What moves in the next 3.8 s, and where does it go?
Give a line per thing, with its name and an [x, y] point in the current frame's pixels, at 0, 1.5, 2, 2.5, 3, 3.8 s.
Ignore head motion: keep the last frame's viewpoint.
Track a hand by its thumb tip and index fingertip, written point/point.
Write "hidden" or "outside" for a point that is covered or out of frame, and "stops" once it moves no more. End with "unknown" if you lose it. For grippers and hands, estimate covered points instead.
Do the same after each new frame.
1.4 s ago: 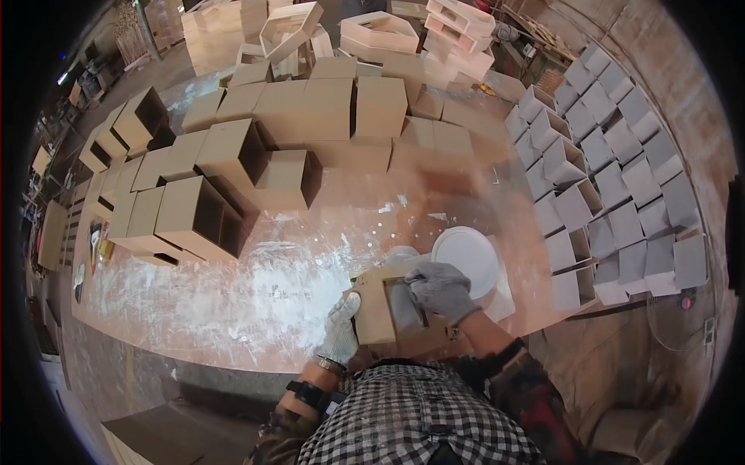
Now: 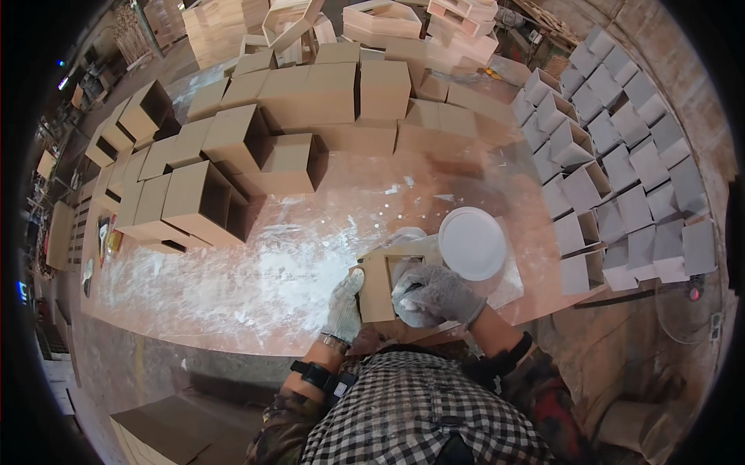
gray paint-soaked wiping pad: [407, 307] [411, 306] [427, 274] [408, 283] [420, 290] [405, 289]
right hand: [408, 302]/[401, 294] [407, 314]/[400, 302] [429, 269]/[431, 259] [401, 274]/[398, 265] [418, 302]/[414, 294] [402, 293]/[402, 287]

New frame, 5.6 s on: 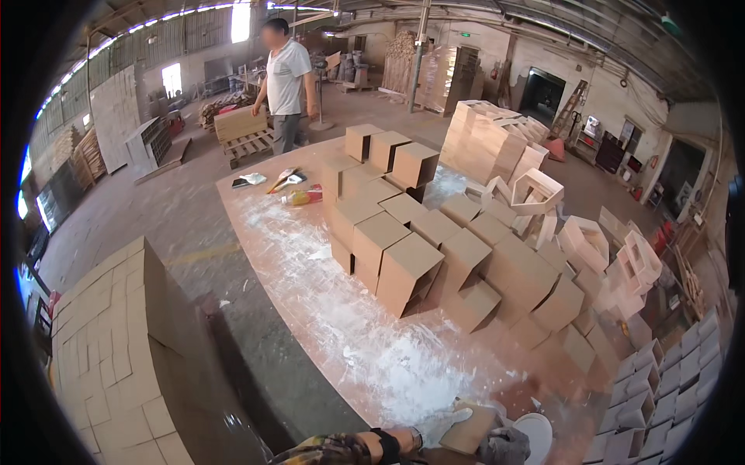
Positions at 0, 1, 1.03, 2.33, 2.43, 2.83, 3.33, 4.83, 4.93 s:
small brown fiberboard box: [470, 429] [449, 425] [449, 426] [458, 427] [456, 429] [461, 431] [458, 433] [455, 442] [459, 433]
gray paint-soaked wiping pad: [494, 446] [497, 450] [496, 449] [465, 454] [465, 455] [491, 457] [500, 454] [465, 421] [490, 418]
left hand: [467, 410]/[474, 415] [425, 407]/[434, 407] [424, 407]/[433, 407] [435, 415]/[443, 414] [434, 415]/[441, 413] [437, 417]/[446, 414] [433, 419]/[440, 416] [439, 415]/[443, 413] [439, 415]/[444, 413]
right hand: [493, 438]/[490, 435] [499, 445]/[499, 437] [496, 445]/[497, 436] [463, 452]/[464, 446] [464, 453]/[466, 448] [496, 446]/[498, 442] [506, 442]/[510, 434] [471, 414]/[468, 405] [491, 413]/[491, 405]

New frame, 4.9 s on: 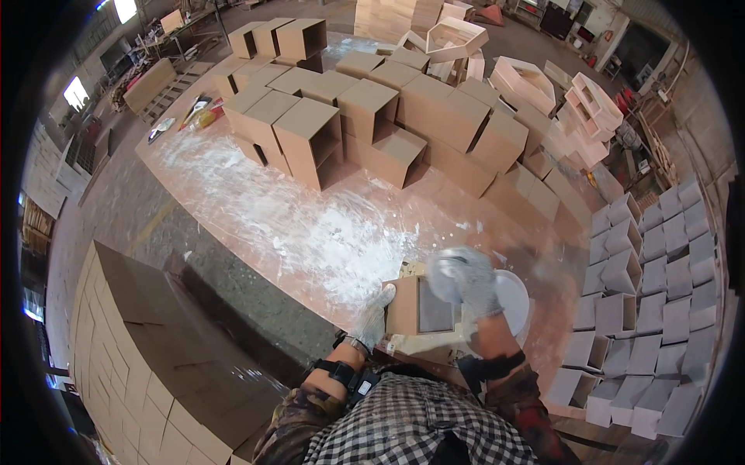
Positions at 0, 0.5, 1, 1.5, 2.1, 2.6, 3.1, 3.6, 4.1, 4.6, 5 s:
gray paint-soaked wiping pad: [442, 281] [437, 283] [451, 285] [435, 340] [423, 322] [419, 316] [459, 310] [456, 289] [470, 323] [466, 332] [449, 330]
right hand: [443, 275]/[440, 266] [432, 273]/[428, 266] [450, 272]/[446, 266] [427, 331]/[424, 326] [418, 324]/[415, 316] [420, 315]/[416, 308] [458, 306]/[455, 304] [452, 280]/[450, 274] [464, 318]/[462, 315] [458, 330]/[456, 328] [447, 329]/[441, 325]

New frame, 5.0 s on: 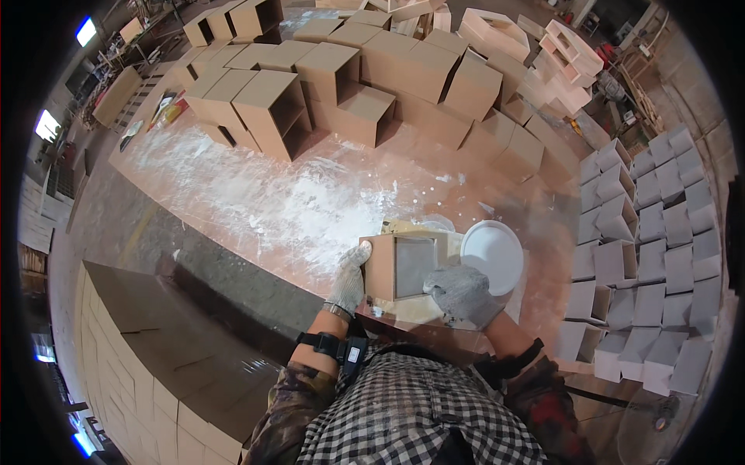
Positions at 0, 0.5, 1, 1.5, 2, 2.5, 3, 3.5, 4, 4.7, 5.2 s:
gray paint-soaked wiping pad: [440, 291] [412, 297] [436, 289] [411, 285] [442, 268] [428, 257] [403, 290] [425, 297] [456, 265] [467, 288] [469, 278]
right hand: [437, 289]/[430, 286] [407, 288]/[403, 281] [435, 296]/[435, 293] [407, 286]/[402, 275] [441, 260]/[443, 249] [427, 249]/[429, 240] [402, 302]/[394, 288] [428, 306]/[419, 296] [448, 265]/[440, 258] [464, 282]/[469, 272] [482, 267]/[482, 253]

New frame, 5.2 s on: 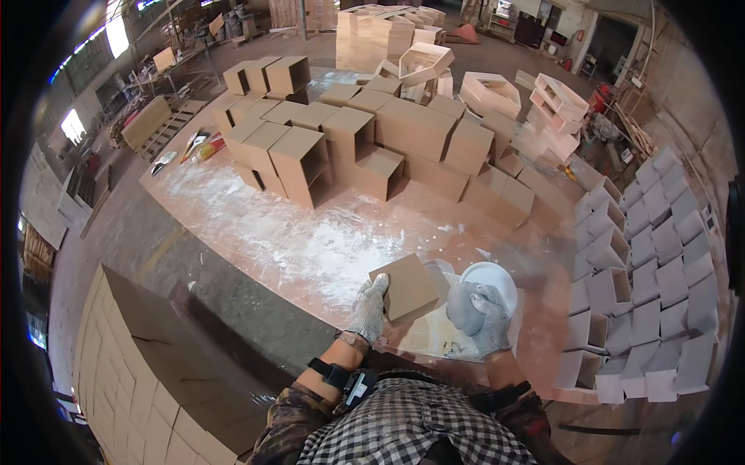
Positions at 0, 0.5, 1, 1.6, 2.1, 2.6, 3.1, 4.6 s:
small brown fiberboard box: [404, 288] [403, 277] [420, 285] stops
gray paint-soaked wiping pad: [464, 308] [479, 311] [465, 292] [457, 321] [457, 302] [452, 279] [451, 267] [461, 322]
left hand: [384, 276]/[393, 275] [420, 312]/[422, 301] [409, 317]/[418, 297] [411, 321]/[417, 304] stops
right hand: [475, 298]/[476, 286] [495, 309]/[489, 292] [461, 290]/[460, 281] [454, 313]/[452, 308] [453, 300]/[460, 295] [447, 272]/[450, 270] [442, 270]/[451, 264] [453, 321]/[456, 318]

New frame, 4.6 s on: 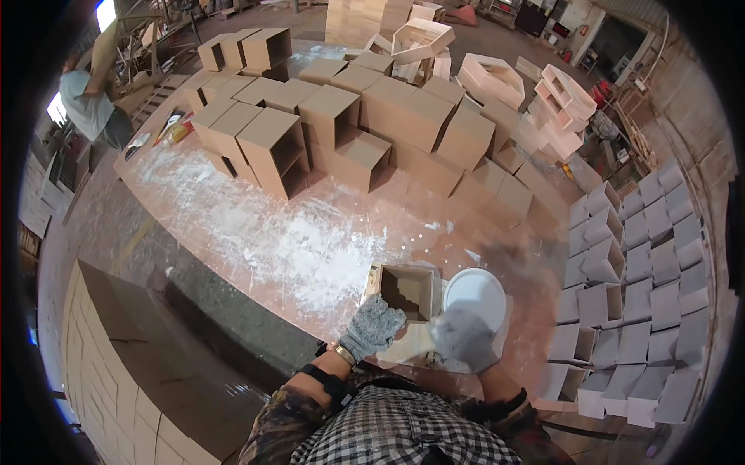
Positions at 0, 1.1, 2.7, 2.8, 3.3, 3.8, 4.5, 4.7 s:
gray paint-soaked wiping pad: [446, 334] [435, 329] [428, 334] [425, 331] [419, 331] [432, 316] [429, 330] [446, 299]
right hand: [437, 332]/[441, 328] [431, 319]/[436, 318] [424, 329]/[429, 326] [424, 329]/[428, 330] [414, 335]/[415, 333] [429, 310]/[431, 312] [422, 327]/[425, 328] [440, 291]/[446, 288]

